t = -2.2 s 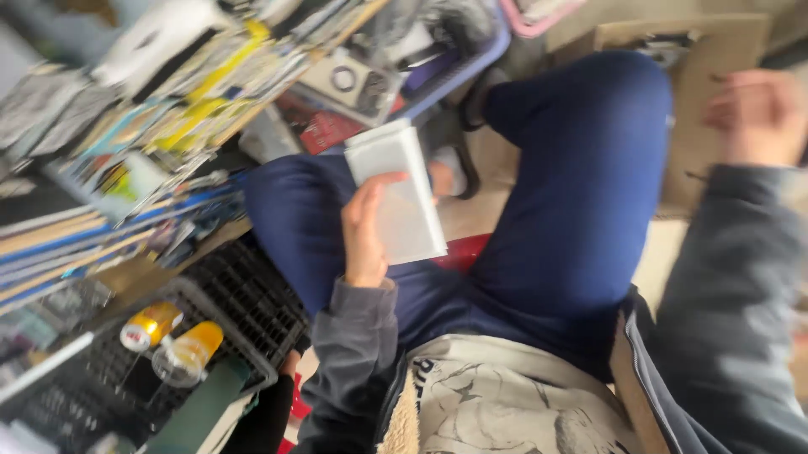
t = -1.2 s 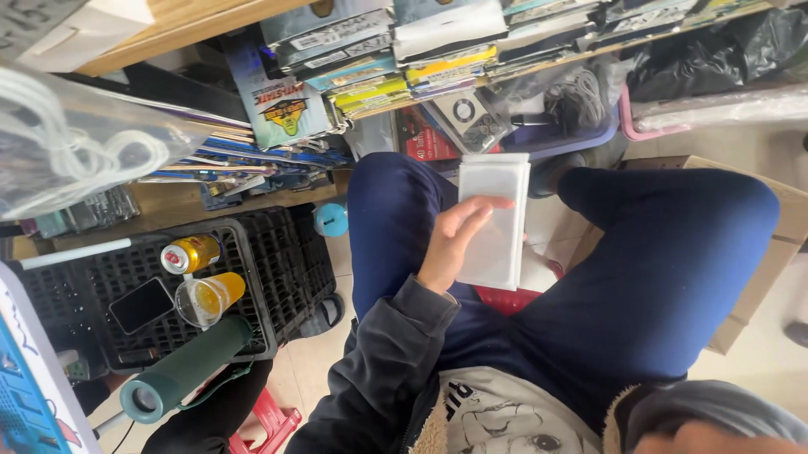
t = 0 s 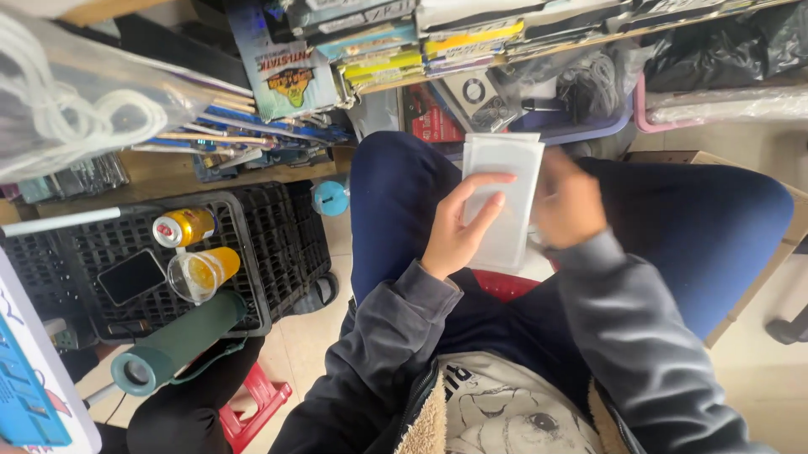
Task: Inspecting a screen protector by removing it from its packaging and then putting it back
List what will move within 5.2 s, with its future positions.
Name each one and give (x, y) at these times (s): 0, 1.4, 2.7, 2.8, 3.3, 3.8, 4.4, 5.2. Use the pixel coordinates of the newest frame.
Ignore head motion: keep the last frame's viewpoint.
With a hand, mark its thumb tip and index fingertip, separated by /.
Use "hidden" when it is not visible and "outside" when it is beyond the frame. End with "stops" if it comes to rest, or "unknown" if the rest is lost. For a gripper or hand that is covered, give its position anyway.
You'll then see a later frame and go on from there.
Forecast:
stack of white sleeves: (496, 198) (513, 213) (504, 215) (502, 212) (500, 212) (490, 207) (489, 206) (506, 219)
white translucent sleeve: (500, 203) (536, 216) (520, 217) (511, 213) (508, 210) (499, 206) (499, 205) (520, 220)
black screen protector with gold logo: hidden (602, 152) (562, 163) (563, 152) (560, 147) (539, 134) (534, 132) (568, 161)
left hand: (504, 197)/(512, 177) (523, 204)/(534, 203) (505, 197)/(524, 194) (500, 193)/(519, 190) (496, 194)/(516, 194) (484, 183)/(504, 178) (483, 183)/(502, 180) (507, 198)/(525, 195)
right hand: (558, 155)/(541, 154) (621, 146)/(608, 186) (586, 167)/(587, 115) (541, 196)/(524, 158) (531, 206)/(509, 175) (525, 213)/(500, 193) (527, 214)/(502, 195) (584, 166)/(592, 112)

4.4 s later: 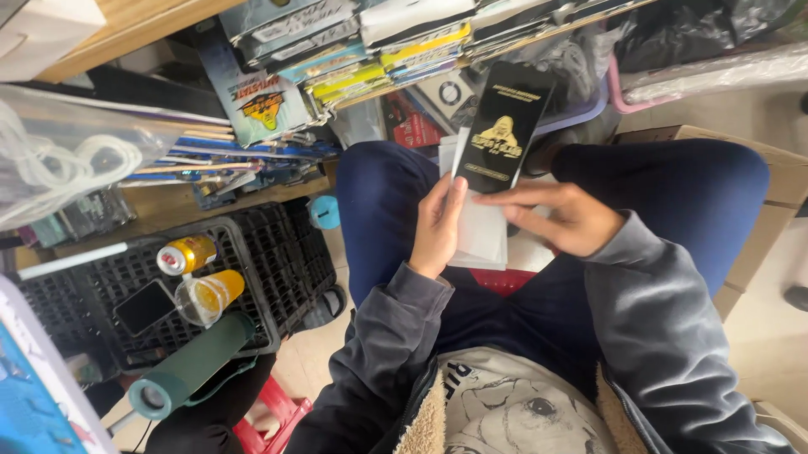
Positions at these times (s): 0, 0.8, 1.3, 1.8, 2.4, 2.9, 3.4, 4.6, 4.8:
stack of white sleeves: (471, 204) (488, 216) (488, 213) stops
white translucent sleeve: (480, 203) (501, 215) (502, 215) (498, 210) (497, 208) (492, 208) (498, 212) (497, 208) (492, 209)
black screen protector with gold logo: (502, 130) (538, 154) (538, 154) (535, 146) (530, 144) (524, 143) (529, 148) (527, 144) (525, 139)
left hand: (462, 183)/(481, 179) (486, 195)/(504, 191) (490, 193)/(510, 185) (481, 193)/(501, 190) (482, 188)/(503, 179) (476, 187)/(495, 177) (481, 193)/(498, 183) (478, 195)/(493, 186) (478, 188)/(497, 181)
right hand: (504, 208)/(479, 192) (553, 157)/(554, 105) (553, 154)/(560, 99) (558, 149)/(571, 92) (548, 160)/(553, 107) (551, 162)/(549, 112) (555, 159)/(551, 107) (535, 174)/(532, 130) (518, 190)/(502, 159)

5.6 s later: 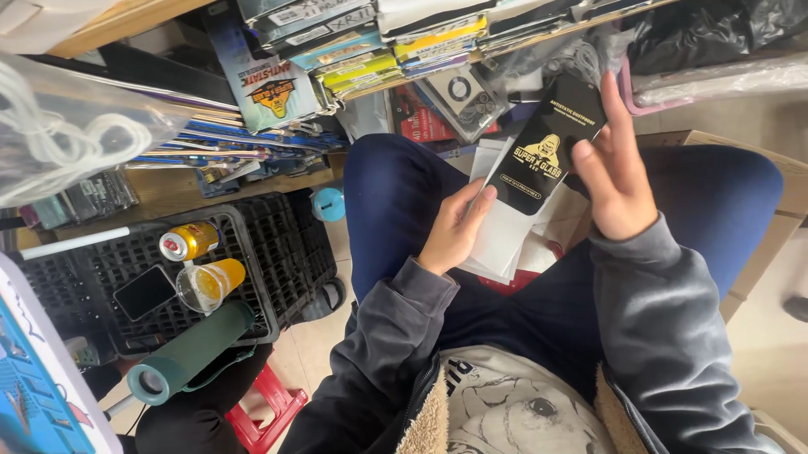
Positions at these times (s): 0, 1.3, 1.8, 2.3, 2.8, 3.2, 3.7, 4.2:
white translucent sleeve: (506, 211) (488, 205) (504, 215) (504, 219) (496, 221) stops
black screen protector with gold logo: (545, 148) (518, 131) (548, 140) (549, 149) (554, 152) stops
left hand: (491, 188)/(499, 201) (474, 184)/(492, 175) (489, 195)/(504, 189) (489, 196)/(503, 190) (486, 192)/(502, 197) (482, 191)/(501, 194) stops
right hand: (576, 147)/(595, 87) (514, 209)/(488, 190) (523, 191)/(510, 154) (535, 183)/(525, 138) (542, 188)/(518, 151) (568, 162)/(581, 99) (576, 150)/(605, 82) (568, 161)/(575, 100)

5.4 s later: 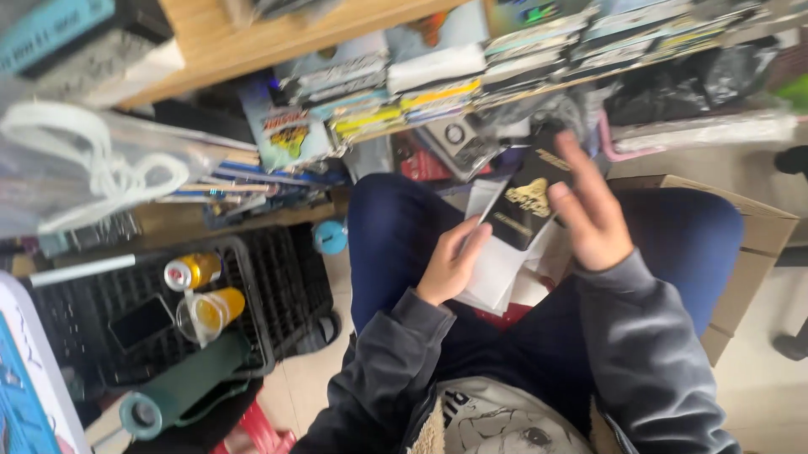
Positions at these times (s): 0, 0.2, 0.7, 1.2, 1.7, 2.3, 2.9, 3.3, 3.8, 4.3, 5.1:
stack of white sleeves: (485, 246) (483, 242) (483, 241) (476, 237) (487, 243) (476, 219) (471, 199) (472, 198) (470, 199) (478, 240) (501, 246)
white translucent sleeve: (501, 248) (497, 244) (495, 243) (487, 238) (503, 246) (490, 269) (492, 256) (490, 260) (489, 262) (578, 210) (643, 304)
black screen protector with gold logo: (533, 192) (530, 181) (529, 178) (513, 171) (537, 183) (519, 201) (561, 160) (532, 181) (502, 210) hidden hidden
white translucent sleeve: hidden hidden hidden hidden hidden hidden hidden hidden hidden (479, 254) (498, 249)
left hand: (488, 227)/(504, 221) (482, 229)/(497, 222) (481, 222)/(491, 232) (469, 216)/(484, 225) (487, 227)/(504, 228) (489, 225)/(497, 226) (484, 220)/(494, 230) (492, 220)/(500, 230) (488, 220)/(498, 218) (460, 214)/(483, 222) (484, 220)/(503, 232)
right hand: (551, 192)/(549, 153) (516, 226)/(499, 198) (525, 226)/(510, 190) (522, 226)/(505, 192) (568, 180)/(605, 152) (539, 203)/(538, 203) (571, 179)/(575, 159) (542, 195)/(550, 166) (520, 217)/(519, 184) (628, 198)/(640, 183) (671, 318)/(673, 316)

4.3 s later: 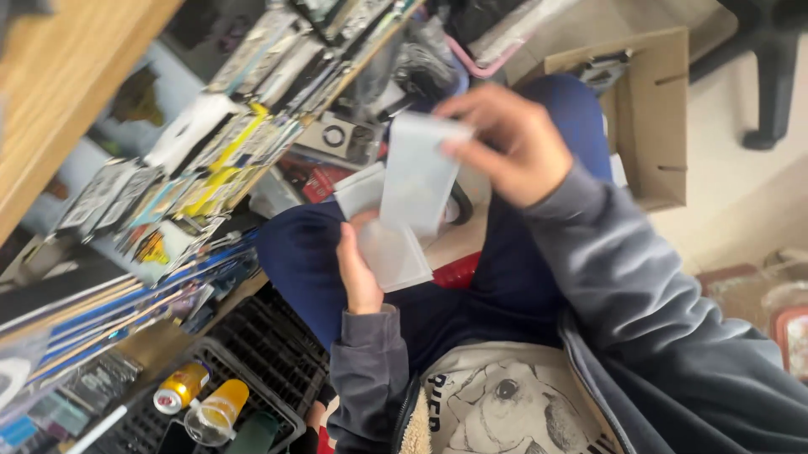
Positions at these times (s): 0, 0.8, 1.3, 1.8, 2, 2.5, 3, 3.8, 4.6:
stack of white sleeves: (381, 233) (399, 229) (396, 226) (381, 230) (374, 238) (362, 242) (376, 235) stops
white translucent sleeve: (420, 172) (604, 180) (613, 175) hidden hidden hidden hidden hidden hidden
white translucent sleeve: (389, 245) (399, 233) (396, 231) (382, 235) (378, 242) (383, 233) (394, 223) (394, 222) (383, 226)
black screen protector with gold logo: hidden hidden hidden hidden hidden hidden hidden (428, 129) (376, 179)
left hand: (348, 222)/(379, 214) (366, 218)/(396, 214) (386, 220)/(383, 198) (367, 225)/(375, 200) (364, 233)/(372, 207) (367, 232)/(345, 200) (381, 228)/(385, 215) (376, 224)/(390, 223) (370, 227)/(381, 223)
right hand: (447, 140)/(449, 121) (633, 180)/(635, 176) (635, 128)/(633, 123) (494, 95)/(486, 98) (379, 171)/(370, 163) (386, 184)/(381, 165) (399, 165)/(402, 173) (449, 96)/(454, 124) (386, 166)/(371, 124)

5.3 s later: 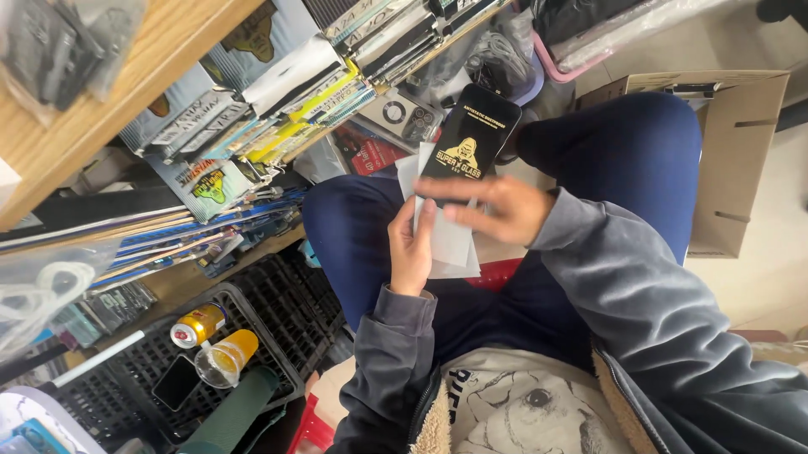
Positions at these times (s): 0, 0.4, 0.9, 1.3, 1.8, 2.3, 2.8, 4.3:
stack of white sleeves: (437, 218) (438, 218) (423, 223) (424, 221) (432, 220) (431, 218) (421, 221) (415, 222)
white translucent sleeve: (444, 211) (449, 211) (434, 211) (434, 209) (441, 209) (437, 207) (431, 209) (422, 209)
black screen protector with gold logo: (466, 149) (462, 154) (452, 153) (452, 151) (453, 153) (447, 149) (446, 148) (435, 144)
left hand: (432, 204)/(444, 205) (431, 205)/(443, 209) (420, 206)/(433, 217) (421, 203)/(433, 215) (428, 203)/(440, 208) (426, 204)/(435, 202) (415, 203)/(429, 212) (411, 200)/(424, 197)
right hand: (448, 199)/(421, 167) (468, 164)/(467, 108) (467, 160)/(466, 103) (469, 158)/(473, 93) (470, 160)/(466, 95) (472, 157)/(466, 95) (469, 164)/(467, 103) (454, 198)/(431, 180)

